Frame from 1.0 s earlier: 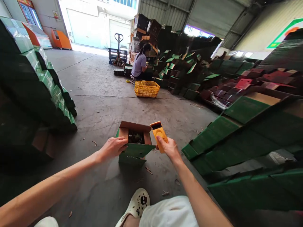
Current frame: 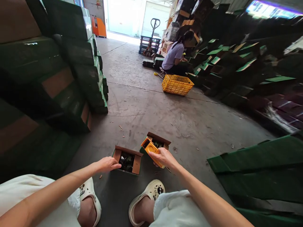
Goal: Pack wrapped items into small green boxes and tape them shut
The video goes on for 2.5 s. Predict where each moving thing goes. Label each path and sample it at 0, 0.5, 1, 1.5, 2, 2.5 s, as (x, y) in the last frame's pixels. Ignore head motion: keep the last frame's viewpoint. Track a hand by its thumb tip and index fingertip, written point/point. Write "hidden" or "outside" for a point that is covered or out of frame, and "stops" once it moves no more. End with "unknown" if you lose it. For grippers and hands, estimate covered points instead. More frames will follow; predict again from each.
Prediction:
yellow tape dispenser: (153, 152) (147, 149) (145, 147) (147, 151) (144, 152) (147, 158)
left hand: (118, 164)/(116, 167) (117, 159)/(121, 157) (122, 164)/(125, 162) (127, 160)/(127, 154) (125, 159)/(124, 159) (129, 161)/(129, 161)
right hand: (148, 153)/(153, 159) (147, 158)/(151, 159) (146, 156)/(149, 157) (147, 159)/(151, 161) (145, 161)/(149, 162) (148, 166)/(152, 166)

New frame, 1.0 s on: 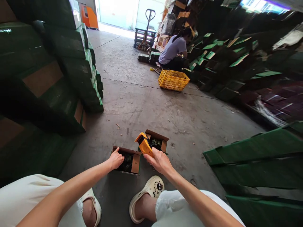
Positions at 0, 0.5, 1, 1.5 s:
yellow tape dispenser: (144, 146) (147, 149) (143, 151) (146, 156)
left hand: (121, 163)/(124, 161) (126, 158)/(126, 153) (124, 158)/(123, 157) (128, 159)/(128, 159)
right hand: (145, 154)/(149, 156) (147, 158)/(152, 160) (145, 160)/(149, 160) (148, 164)/(152, 164)

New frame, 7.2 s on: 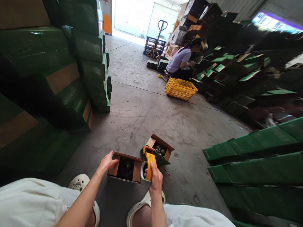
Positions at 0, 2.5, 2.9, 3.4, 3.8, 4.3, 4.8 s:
yellow tape dispenser: (149, 166) (146, 171) (135, 157) (135, 155) (137, 154) (136, 161) (143, 160)
small green cardboard box: (125, 168) (126, 171) (121, 169) (120, 166) (121, 168) (121, 169) (125, 168)
left hand: (115, 160)/(113, 153) (117, 163)/(109, 157) (117, 162)/(113, 155) (127, 180)/(129, 166) (130, 172)/(128, 157) (124, 180)/(124, 158) (118, 179)/(119, 157)
right hand: (151, 162)/(147, 167) (141, 173)/(143, 176) (133, 165)/(135, 160) (133, 164)/(135, 160) (135, 162)/(136, 162) (134, 170)/(134, 168) (138, 165)/(141, 166)

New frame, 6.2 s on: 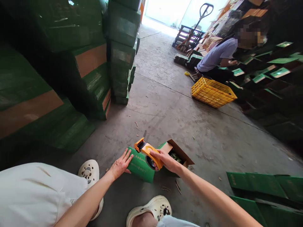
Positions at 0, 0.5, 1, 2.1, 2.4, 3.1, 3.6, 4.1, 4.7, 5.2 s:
yellow tape dispenser: (150, 154) (141, 158) (142, 158) (146, 164) (146, 163) (146, 165) (149, 166) (156, 173) (172, 184) (163, 183)
small green cardboard box: (140, 166) (141, 166) (140, 163) (140, 163) (140, 163) (140, 163) (144, 165) (148, 171) (150, 172) (143, 172)
left hand: (128, 172)/(134, 156) (133, 171)/(136, 156) (131, 147)/(131, 151) (118, 143)/(116, 145) (126, 148)/(125, 151) (128, 151)/(126, 146) (129, 171)/(139, 149) (134, 174)/(144, 155) (135, 173)/(144, 155) (127, 172)/(139, 155)
right hand: (150, 152)/(149, 157) (142, 160)/(142, 160) (142, 161)/(142, 160) (147, 167)/(149, 169) (147, 166)/(149, 168) (147, 167)/(148, 169) (150, 169)/(149, 171) (158, 177)/(158, 180) (170, 182)/(176, 191) (163, 183)/(167, 189)

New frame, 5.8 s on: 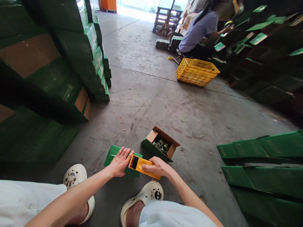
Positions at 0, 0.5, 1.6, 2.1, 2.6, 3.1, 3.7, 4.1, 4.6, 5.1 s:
yellow tape dispenser: (144, 166) (162, 167) (158, 169) (148, 161) (152, 150) (151, 147) (147, 168) (152, 171) (141, 161) (138, 161)
small green cardboard box: (123, 161) (120, 156) (119, 158) (123, 156) (120, 150) (123, 155) (117, 153) (117, 153) (117, 153) (119, 154)
left hand: (123, 171)/(134, 151) (119, 167)/(130, 146) (130, 169)/(137, 150) (111, 166)/(124, 145) (128, 156)/(128, 143) (133, 136)/(132, 134) (130, 155)/(132, 154) (112, 140)/(110, 143) (107, 136)/(106, 139) (113, 143)/(113, 143)
right hand: (140, 167)/(147, 170) (160, 167)/(170, 172) (156, 168)/(162, 171) (147, 161)/(152, 163) (151, 150)/(161, 154) (148, 147)/(159, 156) (148, 166)/(154, 175) (148, 169)/(159, 176) (140, 160)/(146, 166) (136, 160)/(142, 165)

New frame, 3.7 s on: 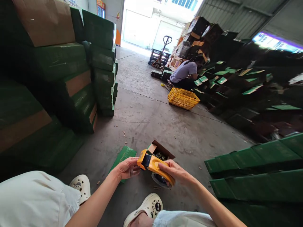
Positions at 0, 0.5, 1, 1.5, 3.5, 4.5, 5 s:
yellow tape dispenser: (156, 168) (158, 172) (145, 169) (142, 170) hidden (144, 181) (146, 188)
left hand: (141, 160)/(141, 161) (123, 149)/(119, 152) (114, 147)/(112, 150) (117, 154)/(116, 155) (118, 167)/(117, 153) (123, 179)/(119, 157) (124, 179)/(119, 156)
right hand: (158, 165)/(160, 174) (157, 169)/(163, 177) (145, 168)/(149, 174) (141, 168)/(145, 175) unknown

